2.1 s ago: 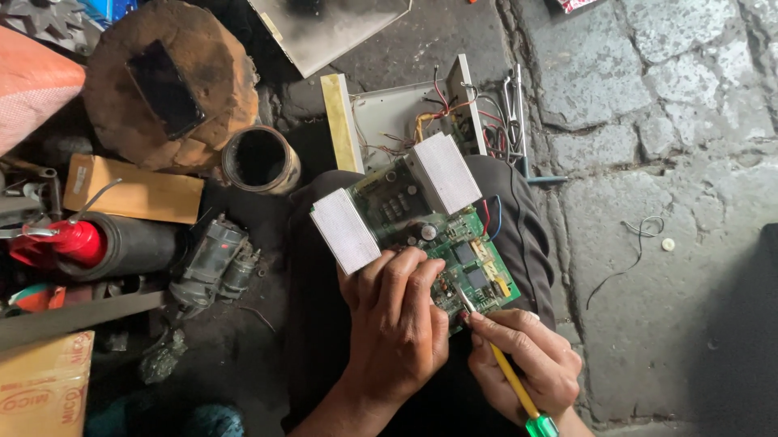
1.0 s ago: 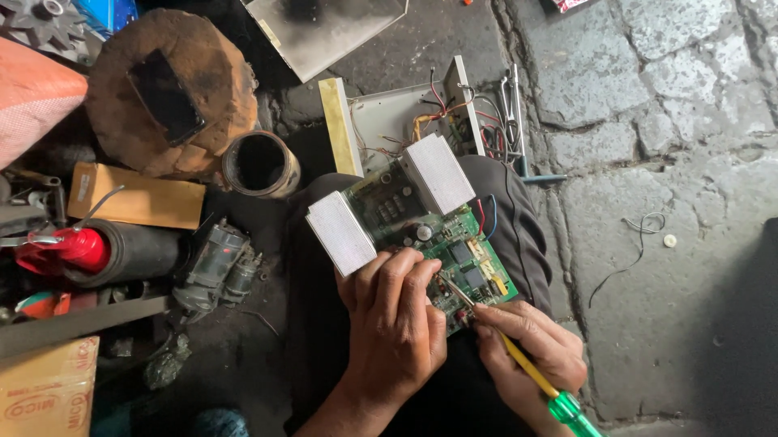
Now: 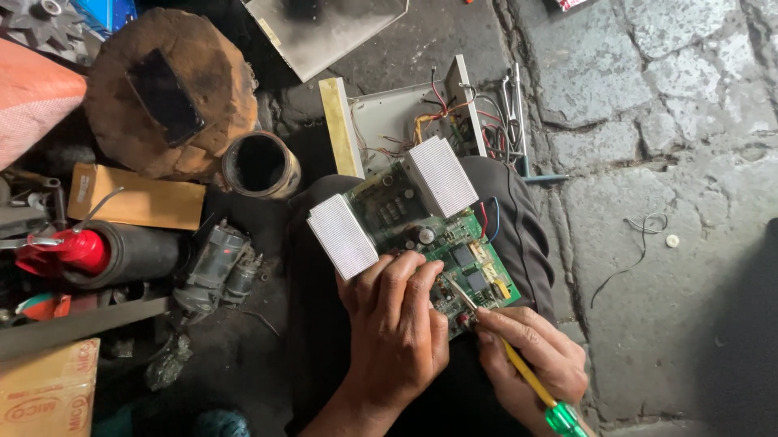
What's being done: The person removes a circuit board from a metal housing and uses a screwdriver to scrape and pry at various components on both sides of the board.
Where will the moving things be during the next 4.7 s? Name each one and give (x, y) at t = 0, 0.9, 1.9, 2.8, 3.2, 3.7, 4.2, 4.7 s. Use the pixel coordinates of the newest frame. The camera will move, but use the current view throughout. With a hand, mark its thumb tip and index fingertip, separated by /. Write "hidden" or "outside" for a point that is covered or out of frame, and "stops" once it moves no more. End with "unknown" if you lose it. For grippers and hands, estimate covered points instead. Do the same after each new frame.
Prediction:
green circuit board with two heat sinks: (418, 244) (419, 244) (421, 246) (421, 245) (424, 253) (431, 254) (351, 219) (330, 235)
yellow screwdriver with green handle: (524, 369) (529, 368) (512, 393) (503, 401) (518, 381) (578, 362) (584, 350) (584, 343)
left hand: (431, 301)/(436, 263) (446, 304)/(449, 268) (431, 304)/(434, 269) (443, 296)/(433, 295) (383, 315)/(384, 323) (407, 251)/(347, 177) (396, 305)/(430, 292) (357, 316)/(389, 318)
right hand: (487, 324)/(487, 307) (489, 322)/(489, 309) (487, 352)/(486, 337) (472, 370)/(475, 357) (492, 344)/(492, 327) (544, 329)/(547, 319) (574, 313)/(564, 304) (569, 305)/(560, 299)

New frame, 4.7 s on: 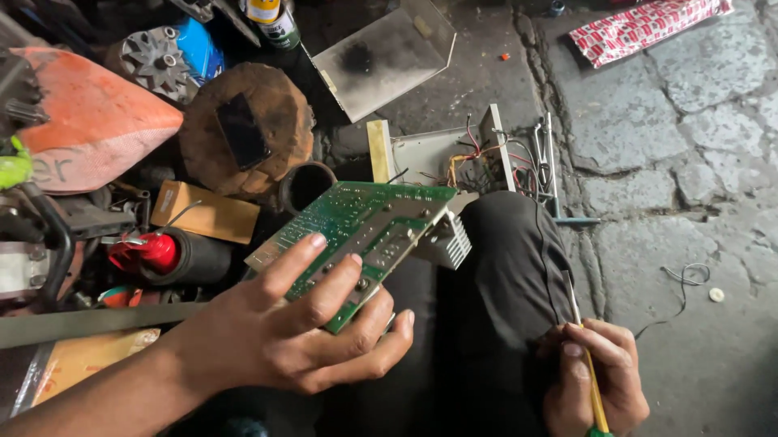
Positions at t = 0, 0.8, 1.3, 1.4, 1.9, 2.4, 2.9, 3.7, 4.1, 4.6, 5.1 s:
green circuit board with two heat sinks: (355, 245) (428, 260) (425, 263) (426, 269) (423, 266) (422, 266) (414, 267) (407, 265) (417, 261) stops
yellow screwdriver with green handle: (590, 376) (596, 380) (543, 390) (540, 392) (521, 405) (512, 405) (524, 403) (520, 390) (511, 394) (514, 383) (519, 381)
left hand: (371, 316)/(397, 318) (405, 254)/(346, 211) (407, 269)/(345, 213) (410, 275)/(349, 213) (406, 278)/(353, 213) (408, 281)/(353, 216) (404, 279)/(334, 213) (446, 319)/(435, 283) (444, 319)/(444, 278) (448, 313)/(443, 276) (447, 313)/(441, 275)
right hand: (576, 337)/(568, 331) (598, 363)/(602, 346) (527, 359)/(531, 342) (522, 357)/(525, 340) (500, 380)/(498, 359) (490, 379)/(486, 359) (496, 385)/(495, 371) (493, 353)/(487, 330) (486, 357)/(484, 334) (495, 347)/(489, 325) (505, 350)/(499, 328)

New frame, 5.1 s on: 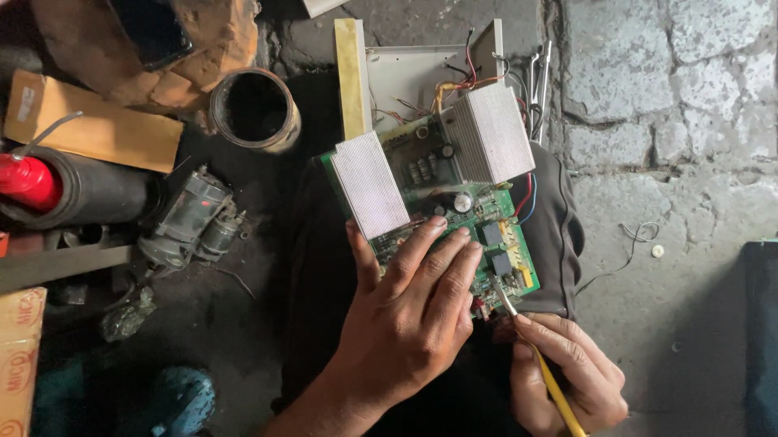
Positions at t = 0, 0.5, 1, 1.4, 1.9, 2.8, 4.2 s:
right hand: (527, 337)/(526, 313) (527, 329)/(520, 306) (520, 326)/(517, 306) (525, 325)/(521, 304) (522, 327)/(517, 304) (521, 329)/(517, 304) (517, 324)/(517, 294)

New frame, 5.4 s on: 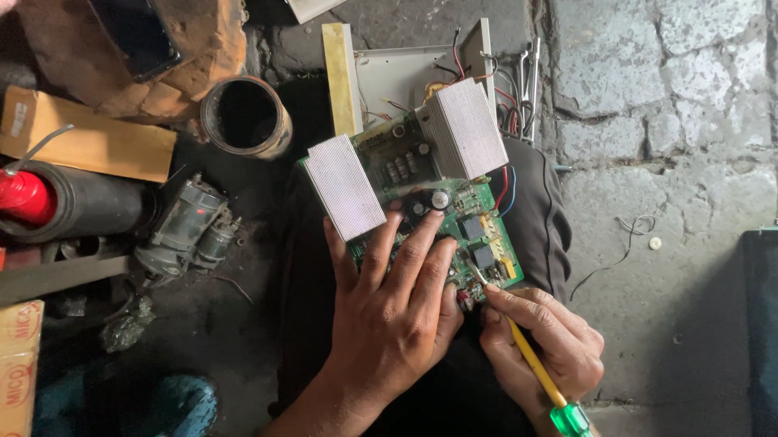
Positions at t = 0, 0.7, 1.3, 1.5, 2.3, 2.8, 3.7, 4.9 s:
yellow screwdriver with green handle: (531, 357) (532, 357) (551, 366) (527, 375) (537, 363) (535, 361) (541, 373) (545, 361)
left hand: (453, 288)/(447, 247) (452, 288)/(447, 247) (453, 288)/(448, 247) (457, 292)/(461, 248) (467, 284)/(445, 279) (463, 282)/(452, 263) (462, 281)/(453, 255) (461, 279)/(445, 284)
right hand: (493, 309)/(496, 285) (489, 307)/(493, 284) (520, 314)/(517, 291) (512, 324)/(508, 304) (511, 311)/(507, 291) (501, 310)/(501, 287) (507, 316)/(508, 292) (509, 312)/(508, 290)

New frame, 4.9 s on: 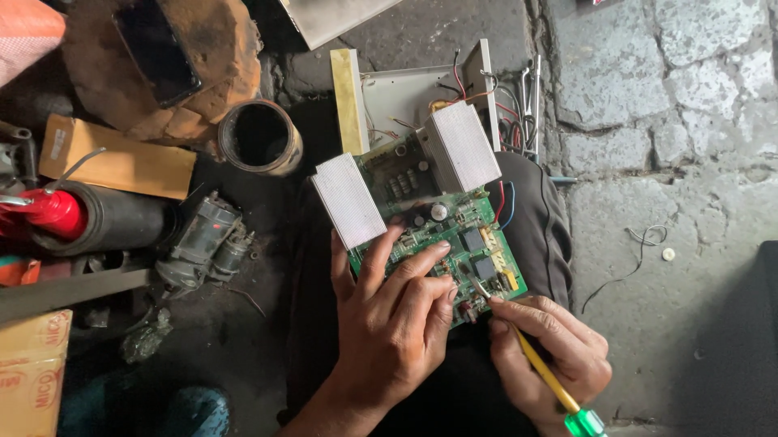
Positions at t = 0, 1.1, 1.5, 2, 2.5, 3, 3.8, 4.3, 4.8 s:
yellow screwdriver with green handle: (540, 367) (528, 364) (528, 357) (524, 354) (542, 381) (559, 380) (533, 363) stops
left hand: (456, 287)/(441, 291) (452, 289)/(440, 253) (449, 289)/(441, 251) (450, 289)/(440, 251) (448, 289)/(443, 263) (444, 289)/(433, 296) (460, 295)/(431, 308) stops
right hand: (505, 319)/(503, 297) (492, 314)/(494, 294) (489, 308)/(491, 288) (483, 306)/(487, 285) (517, 337)/(509, 314) (514, 357)/(504, 334) (495, 312)/(498, 292) (493, 313)/(495, 294) (488, 311)/(493, 292)

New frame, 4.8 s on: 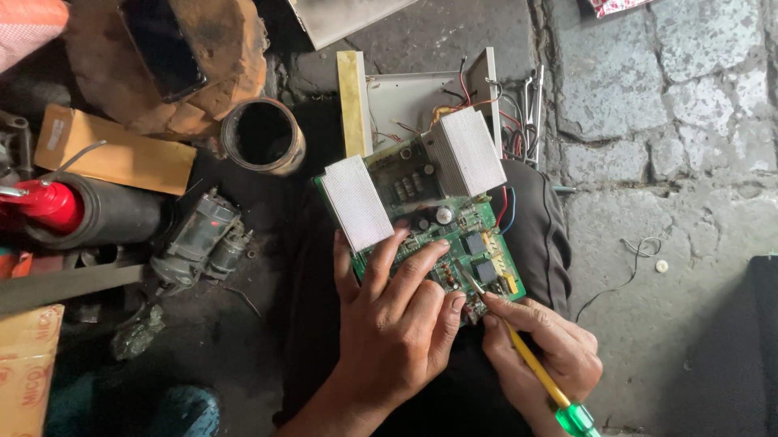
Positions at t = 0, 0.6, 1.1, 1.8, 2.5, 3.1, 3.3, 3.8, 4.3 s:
green circuit board with two heat sinks: (424, 233) (424, 235) (428, 238) (432, 241) (442, 231) stops
yellow screwdriver with green handle: (535, 364) (531, 366) (530, 389) (541, 368) (530, 352) (528, 348) (531, 345) (535, 356) (531, 343)
left hand: (463, 297)/(433, 307) (465, 298)/(433, 306) (462, 298)/(447, 283) (461, 300)/(443, 302) (203, 113)/(161, 67) (235, 169)/(196, 123) (403, 287)/(383, 275) (493, 294)/(490, 276) (418, 270)/(425, 253)
right hand: (490, 313)/(496, 295) (486, 310)/(493, 292) (502, 356)/(501, 332) (500, 319)/(501, 300) (501, 316)/(504, 296) (503, 316)/(504, 300) (506, 311)/(509, 292) (506, 333)/(506, 314) (512, 329)/(510, 296)

